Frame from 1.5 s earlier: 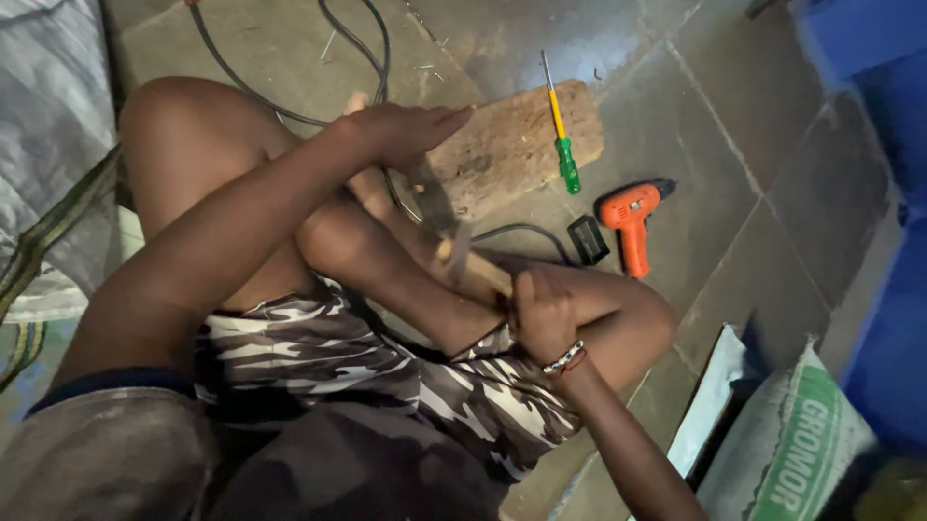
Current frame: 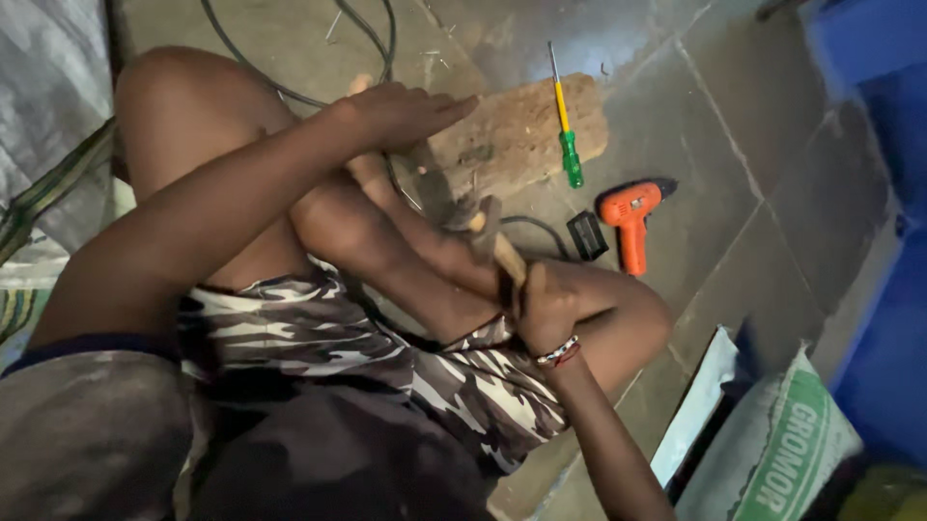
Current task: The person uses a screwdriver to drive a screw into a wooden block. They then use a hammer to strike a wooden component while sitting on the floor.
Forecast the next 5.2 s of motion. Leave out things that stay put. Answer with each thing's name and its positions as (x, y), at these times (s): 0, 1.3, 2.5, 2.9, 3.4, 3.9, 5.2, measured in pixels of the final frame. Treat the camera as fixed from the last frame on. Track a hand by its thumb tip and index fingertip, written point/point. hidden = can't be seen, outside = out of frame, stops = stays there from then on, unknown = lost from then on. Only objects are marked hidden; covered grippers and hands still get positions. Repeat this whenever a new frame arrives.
wooden-handled hammer: (501, 249) (506, 114) stops
green and yellow screwdriver: (563, 116) (558, 114) (508, 227) (504, 234) (508, 231) (502, 229) (499, 214)
flat wooden block: (507, 142) (525, 135) (508, 131) stops
left hand: (411, 149)/(466, 102) (440, 156)/(464, 99) (430, 192)/(439, 193) (466, 212)/(481, 228) (474, 214)/(491, 232) (472, 213)/(471, 220) (506, 210)/(512, 207)
right hand: (511, 283)/(524, 281) (558, 165)/(583, 140) (526, 279)/(527, 259) (540, 272)/(529, 253) (552, 273)/(539, 252) (539, 258)/(516, 258) (498, 230)/(503, 226)

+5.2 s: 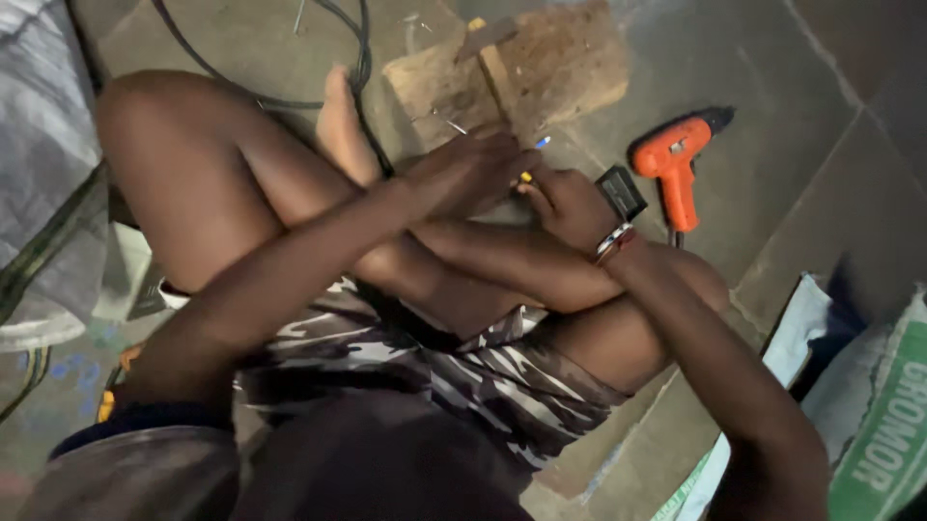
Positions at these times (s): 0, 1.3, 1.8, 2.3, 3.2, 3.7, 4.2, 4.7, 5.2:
wooden-handled hammer: (495, 72) (495, 72) (495, 72) (495, 72) (495, 72) (495, 72) (495, 72) (495, 72) (527, 106)
green and yellow screwdriver: (521, 175) (467, 147) (459, 140) (493, 172) (522, 125) (506, 93) (518, 52) (508, 64) (506, 86)
flat wooden block: (510, 78) (496, 75) (514, 69) (512, 60) (529, 117) stops
left hand: (527, 172)/(535, 165) outside (390, 12)/(395, 21) outside/(389, 7) (468, 111)/(488, 99) (492, 117)/(500, 119) (516, 89)/(516, 75) (507, 86)/(508, 50) (495, 69)/(512, 46)
right hand: (523, 193)/(529, 187) (469, 175)/(482, 169) (453, 163)/(464, 157) (498, 204)/(500, 184) (576, 88)/(597, 75) unknown

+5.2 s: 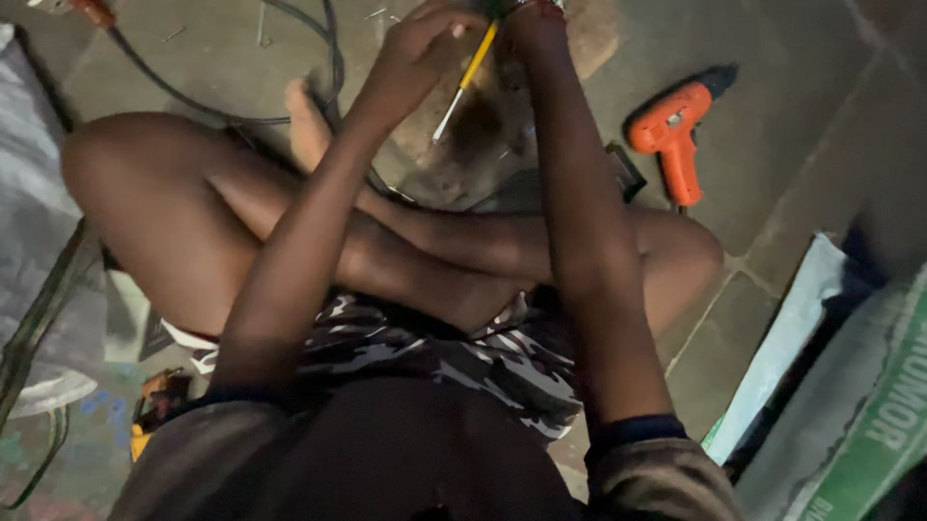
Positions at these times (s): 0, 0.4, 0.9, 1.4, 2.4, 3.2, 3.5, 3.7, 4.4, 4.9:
wooden-handled hammer: (492, 87) (495, 103) (458, 118) (466, 108) (477, 119) (451, 164) (452, 186) (450, 179) (460, 162) (444, 178)
green and yellow screwdriver: (479, 54) (483, 51) (490, 48) (483, 48) (531, 83) (557, 150) (554, 159) (556, 148) (534, 167) (499, 202)
left hand: (461, 42)/(476, 16) (448, 82)/(482, 30) (434, 88)/(440, 46) (438, 87)/(441, 36) (451, 94)/(469, 53) (422, 157)/(392, 152) (440, 178)/(422, 171) (436, 181)/(418, 171) (445, 164)/(421, 166) (442, 168)/(424, 157)
right hand: (504, 33)/(514, 31) (522, 22)/(521, 13) (529, 12)/(527, 4) (519, 8)/(518, 4) outside (720, 106)/(716, 83) (714, 86)/(712, 65) (729, 107)/(732, 81) (602, 140)/(601, 127) (532, 230)/(519, 195)

